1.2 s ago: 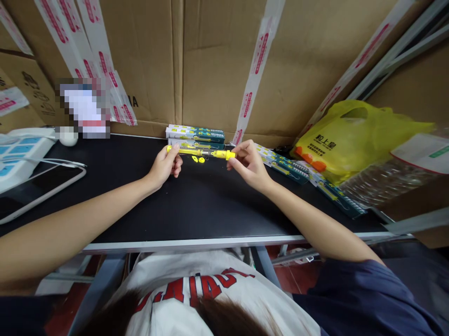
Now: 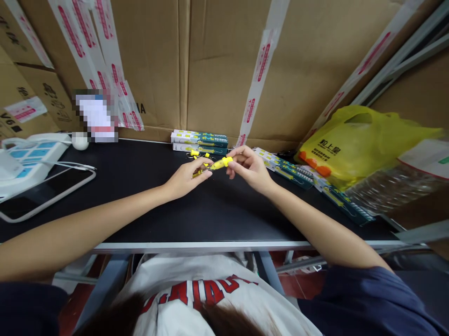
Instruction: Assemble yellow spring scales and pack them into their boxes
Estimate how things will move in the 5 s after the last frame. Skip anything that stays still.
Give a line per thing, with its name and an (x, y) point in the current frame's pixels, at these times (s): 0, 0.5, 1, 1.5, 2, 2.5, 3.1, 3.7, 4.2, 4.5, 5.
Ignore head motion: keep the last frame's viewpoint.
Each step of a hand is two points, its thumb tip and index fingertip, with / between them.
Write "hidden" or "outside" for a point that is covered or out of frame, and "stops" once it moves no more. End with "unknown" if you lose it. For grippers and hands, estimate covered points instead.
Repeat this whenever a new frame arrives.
yellow spring scale: (204, 169) (216, 162) (219, 160) (220, 162) (221, 164) (218, 166) (213, 168) (216, 167) (219, 166) (243, 148) (244, 151)
left hand: (211, 173)/(213, 166) (228, 161)/(230, 147) (242, 154)/(239, 150) (242, 158)/(237, 155) (242, 162)/(238, 157) (241, 164)/(237, 159) (238, 168)/(234, 161) (239, 168)/(234, 159) (233, 169)/(234, 156) (220, 162)/(217, 158) (220, 168)/(211, 174)
right hand: (231, 162)/(230, 158) (240, 150)/(238, 146) (242, 150)/(239, 147) (242, 152)/(240, 150) (241, 160)/(240, 154) (238, 161)/(247, 158) (232, 158)/(239, 167) (248, 157)/(243, 167) (233, 164)/(236, 163) (267, 134)/(261, 143) (267, 134)/(261, 144)

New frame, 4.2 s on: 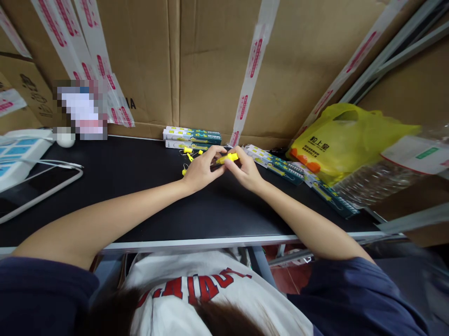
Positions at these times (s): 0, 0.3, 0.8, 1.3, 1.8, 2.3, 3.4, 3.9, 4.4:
yellow spring scale: (211, 164) (235, 146) (236, 149) (215, 172) (185, 152) (187, 161) (179, 168) (186, 182) (185, 182)
metal wire hanging loop: hidden hidden hidden hidden hidden hidden (212, 149) (212, 171) (212, 172)
left hand: (225, 167)/(226, 154) (212, 161)/(210, 156) (212, 167)/(203, 173) (216, 171)/(218, 161) (190, 140)/(196, 144) (198, 157)/(201, 152) (192, 158)/(190, 157) (204, 174)/(202, 170) (203, 168)/(201, 169)
right hand: (224, 162)/(228, 161) (258, 132)/(253, 141) (258, 132)/(253, 142) (228, 151)/(227, 157) (219, 163)/(218, 163) (200, 158)/(198, 157) (210, 145)/(212, 143) (211, 169)/(217, 165) (210, 164)/(213, 167)

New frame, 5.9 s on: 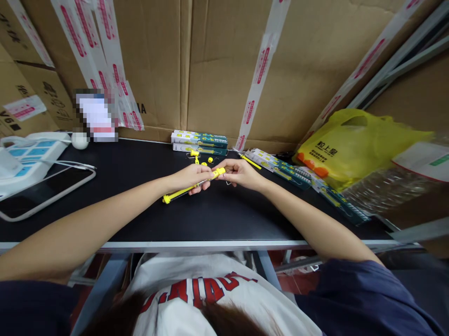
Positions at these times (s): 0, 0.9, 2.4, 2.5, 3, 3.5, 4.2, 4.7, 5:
metal wire hanging loop: (227, 179) (225, 174) (225, 169) (226, 169) (226, 171) (225, 172) (225, 167) (231, 172) (231, 174)
left hand: (216, 175)/(214, 181) (216, 170)/(217, 175) (217, 172)/(212, 177) (216, 170)/(214, 176) (218, 171)/(213, 178) (217, 171)/(215, 177) (217, 170)/(216, 171) (218, 170)/(219, 177) (221, 170)/(220, 181)
right hand: (218, 179)/(214, 173) (219, 173)/(216, 168) (221, 172)/(225, 161) (221, 171)/(220, 160) (220, 173)/(216, 165) (221, 175)/(227, 160) (224, 164)/(231, 166) (226, 172)/(217, 165) (223, 174)/(217, 168)

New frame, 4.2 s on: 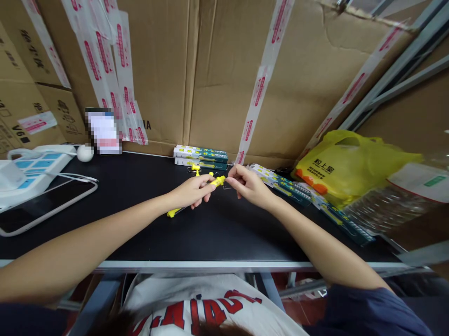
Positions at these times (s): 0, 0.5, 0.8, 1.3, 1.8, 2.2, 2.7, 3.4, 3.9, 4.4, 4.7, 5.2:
metal wire hanging loop: (227, 184) (232, 189) (232, 190) (232, 191) (233, 192) (229, 189) (224, 189) (219, 187) (228, 174) stops
left hand: (218, 186)/(217, 187) (219, 187)/(221, 193) (223, 187)/(222, 197) (217, 191)/(213, 186) (223, 186)/(214, 196) (221, 188)/(212, 195) (221, 192)/(215, 198) (220, 183)/(215, 192) (219, 177)/(215, 188) (220, 174)/(215, 194) (218, 173)/(212, 193) (220, 177)/(216, 183)
right hand: (226, 181)/(232, 183) (227, 189)/(219, 181) (225, 191)/(218, 185) (221, 184)/(224, 187) (224, 187)/(217, 179) (227, 184)/(227, 178) (222, 187)/(226, 188) (220, 187)/(228, 175) (216, 183)/(222, 191) (220, 183)/(223, 188) (224, 184)/(225, 188) (232, 171)/(229, 182)

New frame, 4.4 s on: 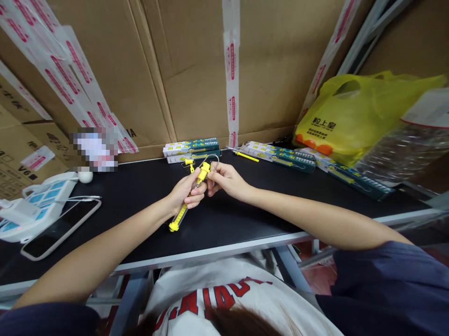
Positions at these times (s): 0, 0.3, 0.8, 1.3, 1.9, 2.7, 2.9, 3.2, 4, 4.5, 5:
yellow spring scale: (190, 197) (188, 196) (191, 189) (189, 187) (192, 189) (193, 186) (194, 185) (217, 167) (224, 162) stops
metal wire hanging loop: (212, 161) (210, 161) (212, 160) (216, 170) (215, 178) (211, 185) (210, 183) hidden hidden hidden hidden
left hand: (203, 165)/(204, 185) (202, 164)/(201, 185) (203, 167)/(203, 174) (206, 176)/(205, 179) (209, 180)/(207, 190) (209, 179)/(206, 182) (208, 176)/(205, 179) (214, 180)/(216, 182) (213, 186)/(213, 176) (216, 188)/(215, 188) (213, 185)/(211, 193)
right hand: (204, 174)/(211, 177) (206, 175)/(212, 178) (213, 159)/(217, 170) (212, 163)/(210, 167) (211, 184)/(215, 178) (208, 175)/(212, 173) (208, 172)/(208, 170) (229, 139)/(226, 141) (230, 135)/(221, 147) (235, 130)/(224, 144) (233, 132)/(224, 146)

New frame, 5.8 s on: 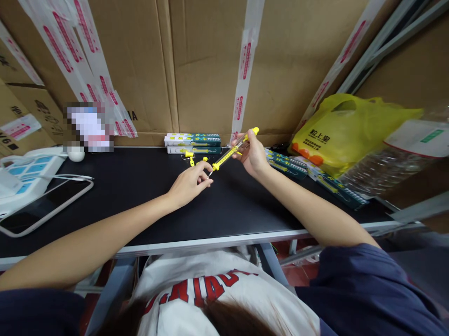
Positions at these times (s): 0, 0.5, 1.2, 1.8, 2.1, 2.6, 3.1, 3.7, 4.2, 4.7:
yellow spring scale: (235, 149) (246, 149) (251, 144) (234, 150) (216, 159) (206, 165) (202, 176) (184, 169) (177, 176) (178, 175)
white and teal product box: (281, 165) (281, 165) (281, 165) (281, 165) (281, 165) (281, 165) (273, 162) (244, 170) (241, 179) (240, 181)
left hand: (212, 182)/(213, 173) (220, 193)/(215, 201) (218, 191)/(208, 199) (210, 176)/(207, 171) (207, 178)/(207, 157) (198, 174)/(206, 161) (211, 180)/(204, 173) (196, 166)/(198, 156) (199, 180)/(196, 169) (195, 175)/(195, 170)
right hand: (251, 126)/(238, 136) (263, 120)/(249, 134) (269, 117)/(253, 131) (250, 125)/(239, 138) (226, 143)/(227, 149) (240, 141)/(243, 141) (260, 160)/(263, 153) (235, 173)/(229, 164) (207, 186)/(206, 173) (210, 185)/(203, 178)

